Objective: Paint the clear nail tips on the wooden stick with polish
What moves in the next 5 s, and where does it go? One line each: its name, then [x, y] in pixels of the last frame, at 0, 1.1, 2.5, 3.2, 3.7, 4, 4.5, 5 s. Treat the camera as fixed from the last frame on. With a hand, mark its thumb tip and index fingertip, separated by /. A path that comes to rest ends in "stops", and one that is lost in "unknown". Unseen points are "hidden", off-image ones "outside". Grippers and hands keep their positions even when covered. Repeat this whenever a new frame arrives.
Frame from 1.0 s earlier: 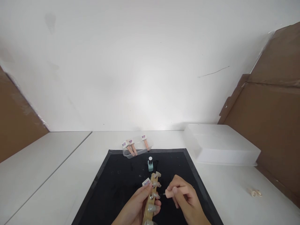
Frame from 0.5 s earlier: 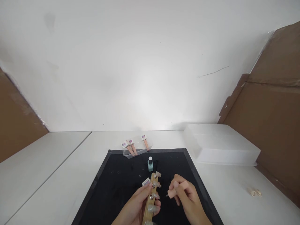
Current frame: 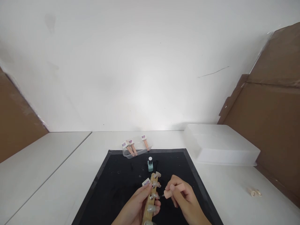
peach nail polish brush cap: [175, 191] [176, 192] [178, 200] [171, 207] [177, 201] [173, 202] [170, 206] [174, 203]
right hand: [170, 184]/[166, 197] [172, 186]/[167, 198] [168, 193]/[171, 210] [165, 206]/[160, 212] [169, 198]/[168, 209] [167, 199]/[162, 207] [164, 203]/[159, 211] [169, 201]/[170, 214]

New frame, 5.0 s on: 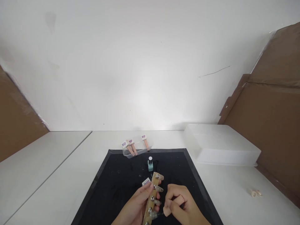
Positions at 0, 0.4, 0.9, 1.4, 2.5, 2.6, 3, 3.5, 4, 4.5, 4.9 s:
peach nail polish brush cap: [174, 204] [178, 200] [172, 208] [173, 205] [173, 203] [173, 203] [175, 202] [176, 200] [173, 197] stops
right hand: [169, 202]/[170, 215] [170, 195]/[171, 209] [165, 207]/[163, 215] [166, 203]/[165, 215] [167, 197]/[167, 212] [167, 198]/[168, 212] [168, 194]/[169, 208] [169, 191]/[169, 207] [167, 190]/[166, 202] [168, 190]/[168, 204] [169, 190]/[167, 201]

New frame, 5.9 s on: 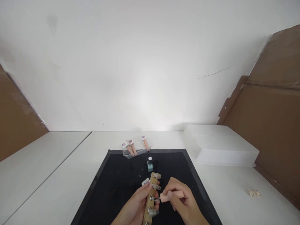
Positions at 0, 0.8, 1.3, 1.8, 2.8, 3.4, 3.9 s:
peach nail polish brush cap: [172, 196] [175, 194] [172, 194] [172, 195] [173, 194] [176, 191] [179, 185]
right hand: [167, 190]/[164, 199] [168, 187]/[169, 201] [165, 187]/[165, 200] [167, 189]/[165, 198] [167, 186]/[167, 199] [170, 182]/[169, 194] [174, 177]/[171, 186]

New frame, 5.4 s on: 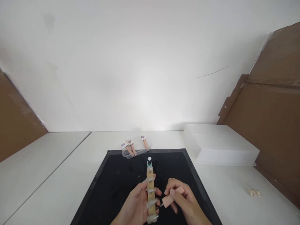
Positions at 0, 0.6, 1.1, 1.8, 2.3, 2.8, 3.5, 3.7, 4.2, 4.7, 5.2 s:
peach nail polish brush cap: [173, 196] [171, 198] [169, 202] [169, 202] [170, 202] [171, 201] [174, 197] [176, 195] [172, 205] [174, 204] [176, 200]
left hand: [148, 181]/[155, 176] [154, 200]/[156, 180] [155, 202]/[157, 182] [155, 200]/[157, 179] stops
right hand: [169, 186]/[166, 197] [167, 191]/[165, 201] [165, 194]/[163, 205] [163, 197]/[163, 206] [162, 196]/[166, 206] [163, 195]/[167, 206] [168, 192]/[171, 200] [170, 188]/[172, 199] [166, 201]/[165, 210] [166, 197]/[169, 210] [170, 195]/[173, 208]

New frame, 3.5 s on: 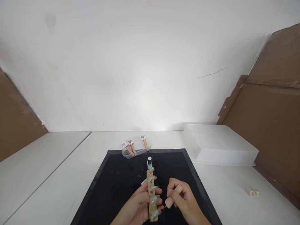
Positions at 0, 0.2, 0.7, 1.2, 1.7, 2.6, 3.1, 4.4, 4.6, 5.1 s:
peach nail polish brush cap: [174, 196] [177, 193] [172, 203] [174, 202] [176, 198] [170, 200] [172, 199] [176, 200] [177, 200] [173, 202]
right hand: [169, 191]/[171, 198] [170, 187]/[172, 197] [166, 199]/[166, 208] [167, 195]/[169, 208] [170, 193]/[173, 206] [162, 193]/[166, 204] [164, 192]/[168, 202] [169, 194]/[174, 205] [170, 193]/[175, 206] [166, 195]/[171, 210]

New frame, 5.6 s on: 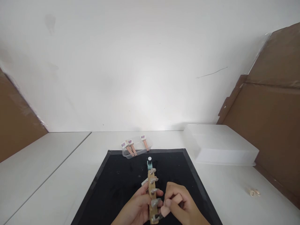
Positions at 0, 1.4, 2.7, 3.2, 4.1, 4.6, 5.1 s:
peach nail polish brush cap: [172, 204] [173, 207] [175, 205] [174, 210] [176, 211] [180, 203] [179, 204]
right hand: [165, 198]/[168, 211] [166, 199]/[168, 211] [169, 200]/[171, 211] [168, 205]/[171, 217] [170, 207]/[169, 217] [171, 195]/[175, 211] [171, 196]/[175, 212]

